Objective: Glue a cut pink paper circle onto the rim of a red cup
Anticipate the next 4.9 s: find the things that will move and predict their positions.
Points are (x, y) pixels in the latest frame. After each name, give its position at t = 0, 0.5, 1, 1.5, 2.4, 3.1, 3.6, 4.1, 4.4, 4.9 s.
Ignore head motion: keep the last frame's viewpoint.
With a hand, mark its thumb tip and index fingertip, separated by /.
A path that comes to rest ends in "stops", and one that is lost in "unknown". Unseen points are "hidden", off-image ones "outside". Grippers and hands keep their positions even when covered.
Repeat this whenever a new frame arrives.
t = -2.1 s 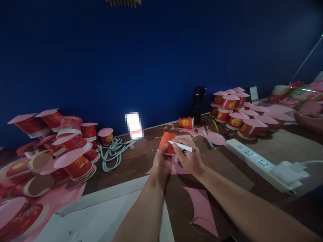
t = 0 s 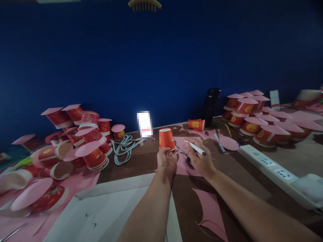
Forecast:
red paper cup with gold print: (167, 139) (165, 139) (165, 139) (169, 139) (176, 137) (180, 135) (179, 137) (179, 137) (180, 136) (177, 138)
left hand: (171, 148)/(168, 141) (170, 148)/(166, 144) (172, 148)/(168, 144) (171, 147)/(168, 146) (171, 144)/(170, 143) (191, 150)/(188, 145) (187, 153)/(187, 149) (188, 152)/(188, 148) (192, 153)/(189, 146) (179, 144)/(181, 143)
right hand: (188, 145)/(185, 139) (185, 147)/(182, 142) (184, 148)/(181, 142) (184, 148)/(181, 143) (187, 140)/(188, 136) (186, 141)/(185, 136) (184, 143)/(184, 137) (183, 144)/(184, 137) (185, 143)/(185, 137) (181, 144)/(183, 138)

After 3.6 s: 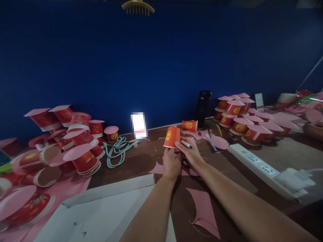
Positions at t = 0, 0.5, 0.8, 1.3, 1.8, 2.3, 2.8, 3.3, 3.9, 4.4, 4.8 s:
left hand: (181, 153)/(180, 149) (182, 152)/(182, 148) (185, 153)/(183, 146) (173, 145)/(175, 144) (174, 146)/(174, 143) (165, 141)/(168, 140) (178, 146)/(176, 141) (179, 146)/(176, 142) (182, 148)/(179, 143) (183, 149)/(181, 144) unknown

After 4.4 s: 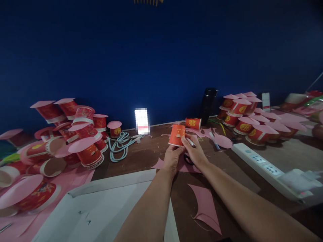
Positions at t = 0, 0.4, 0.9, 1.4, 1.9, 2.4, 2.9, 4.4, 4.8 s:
red paper cup with gold print: (177, 135) (177, 135) (176, 136) (175, 136) (174, 135) (175, 136) (176, 137) (167, 130) (170, 131)
white marker pen: (190, 142) (190, 142) (190, 141) (192, 140) (197, 139) (196, 141) (190, 141) (193, 143) (192, 141)
right hand: (183, 138)/(182, 135) (183, 138)/(181, 135) (182, 139)/(183, 134) (186, 137)/(185, 131) (190, 137)/(188, 131) (189, 138)/(187, 131) (180, 141)/(182, 132) (186, 138)/(184, 131) (184, 136)/(184, 132)

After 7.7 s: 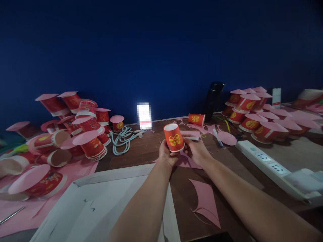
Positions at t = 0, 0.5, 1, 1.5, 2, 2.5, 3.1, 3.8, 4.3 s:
red paper cup with gold print: (174, 138) (176, 128) (175, 129) (176, 129) stops
left hand: (170, 138)/(173, 139) (180, 136)/(178, 135) (175, 135)/(173, 137) (175, 136)/(174, 137) stops
right hand: (180, 138)/(180, 135) (185, 134)/(185, 131) (187, 139)/(185, 133) (185, 139)/(183, 134) stops

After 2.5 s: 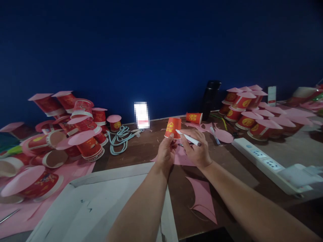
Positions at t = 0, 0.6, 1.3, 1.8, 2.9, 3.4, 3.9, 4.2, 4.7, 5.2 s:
white marker pen: (189, 137) (188, 138) (188, 138) (189, 137) (189, 138) (196, 136) (192, 137) stops
right hand: (182, 137)/(180, 133) (181, 138)/(179, 133) (181, 138)/(179, 133) (182, 137)/(180, 132) (182, 137)/(181, 132) (189, 134)/(186, 129) (184, 136)/(183, 132) stops

